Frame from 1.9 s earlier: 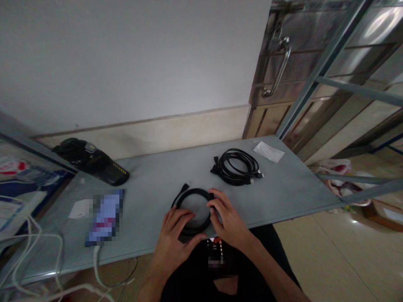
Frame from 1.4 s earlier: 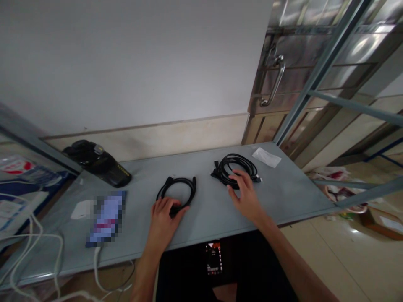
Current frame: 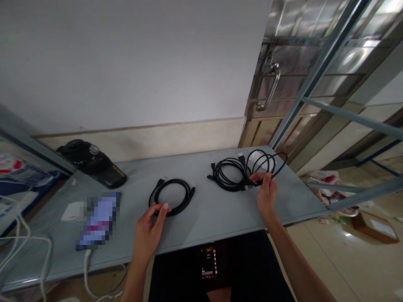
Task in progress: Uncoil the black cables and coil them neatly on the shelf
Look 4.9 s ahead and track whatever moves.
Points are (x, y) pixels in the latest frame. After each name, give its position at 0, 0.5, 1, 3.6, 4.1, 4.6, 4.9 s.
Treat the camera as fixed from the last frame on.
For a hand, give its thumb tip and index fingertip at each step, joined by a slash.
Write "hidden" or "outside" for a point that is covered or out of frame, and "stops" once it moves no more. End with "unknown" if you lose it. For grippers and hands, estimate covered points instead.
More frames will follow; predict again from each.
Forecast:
black cable: (264, 166) (265, 166) (289, 184) hidden (188, 245) (167, 193) (166, 194)
left hand: (168, 206)/(168, 209) (167, 205)/(168, 208) (189, 221)/(186, 212) unknown
right hand: (270, 173)/(255, 179) (270, 173)/(257, 182) (306, 198)/(287, 211) unknown

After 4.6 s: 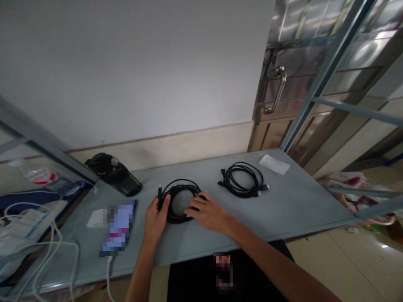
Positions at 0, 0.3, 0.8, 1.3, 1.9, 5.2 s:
black cable: (243, 179) (243, 179) (243, 179) (243, 179) (243, 179) (214, 252)
left hand: (170, 194)/(170, 195) (167, 194)/(169, 199) (169, 198)/(168, 192) (173, 199)/(164, 188) (169, 201)/(173, 193) unknown
right hand: (188, 215)/(186, 214) (195, 208)/(187, 210) (201, 200)/(195, 202) (200, 198)/(199, 197) (209, 192)/(206, 193) (394, 220)/(379, 233)

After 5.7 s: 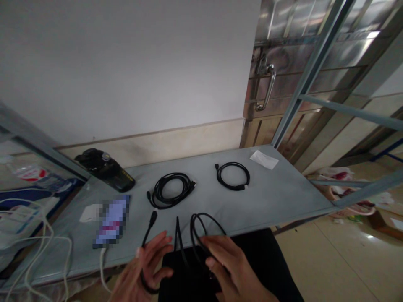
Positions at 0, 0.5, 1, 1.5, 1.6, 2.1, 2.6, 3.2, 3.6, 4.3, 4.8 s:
black cable: (188, 246) (176, 253) (177, 212) (173, 188) (173, 189) (174, 185) (173, 187) (169, 184) stops
left hand: (143, 247)/(160, 239) (153, 259)/(165, 247) (164, 207)/(166, 200) (159, 187)/(157, 184) (159, 187)/(156, 182) (178, 194)/(175, 193) (180, 196)/(173, 199) (180, 194)/(174, 194) (168, 190)/(167, 188) (163, 189)/(163, 189) (170, 191)/(170, 190)
right hand: (208, 263)/(198, 243) outside/(168, 293) (169, 248)/(179, 234) (178, 201)/(178, 197) (178, 198)/(179, 195) (178, 197)/(180, 186) (190, 177)/(190, 179) (190, 178)/(190, 180) (209, 182)/(209, 177) (230, 185)/(234, 187) (233, 183)/(236, 187)

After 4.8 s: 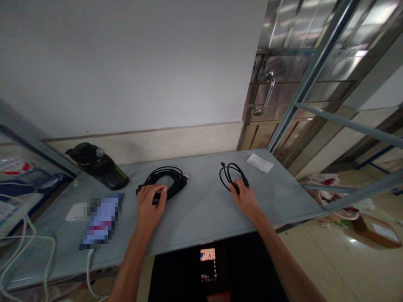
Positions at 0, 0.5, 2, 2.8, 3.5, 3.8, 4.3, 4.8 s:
black cable: (234, 178) (219, 196) (217, 197) (227, 201) (216, 235) (218, 216) (185, 234) (180, 226)
left hand: (166, 191)/(166, 190) (204, 204)/(206, 204) (203, 205)/(199, 200) (173, 208)/(173, 199) unknown
right hand: (230, 185)/(232, 189) (212, 210)/(215, 212) (216, 206)/(216, 208) (296, 197)/(289, 211) (381, 212)/(377, 230) (296, 203)/(281, 206) (180, 257)/(180, 251) (188, 254)/(189, 251)

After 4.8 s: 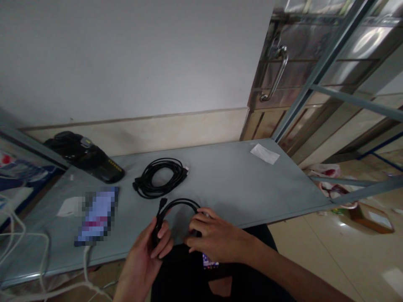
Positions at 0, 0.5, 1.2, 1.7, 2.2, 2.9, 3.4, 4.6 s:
black cable: (180, 222) (185, 208) (162, 178) (164, 178) (169, 179) (191, 174) (215, 169) (218, 169)
left hand: (163, 218)/(167, 217) (170, 197)/(174, 199) (152, 170)/(149, 166) (150, 174)/(146, 165) (155, 177)/(149, 164) (146, 166)/(150, 165) (149, 166)/(152, 167) (157, 169)/(159, 170)
right hand: (190, 250)/(191, 247) (195, 226)/(194, 228) (169, 186)/(169, 184) (163, 198)/(165, 187) (165, 198)/(168, 189) (183, 195)/(190, 187) (222, 170)/(225, 164) (242, 149)/(244, 162)

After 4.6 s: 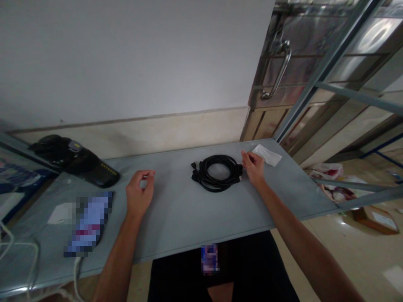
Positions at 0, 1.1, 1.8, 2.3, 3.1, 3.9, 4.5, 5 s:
black cable: (218, 172) (218, 172) (217, 172) (217, 172) (223, 166) (239, 150) (266, 182) (206, 214)
left hand: (153, 173)/(155, 174) (155, 175)/(157, 175) (156, 175)/(158, 176) (156, 175)/(158, 176) (156, 176)/(158, 176) (155, 176)/(158, 176) (180, 204)/(183, 198) (192, 248)/(201, 246)
right hand: (242, 151)/(245, 164) (241, 152)/(245, 165) (230, 162)/(236, 169) (215, 192)/(219, 173) (216, 185)/(225, 175) (250, 147)/(241, 159) (304, 191)/(275, 207) (202, 237)/(204, 240)

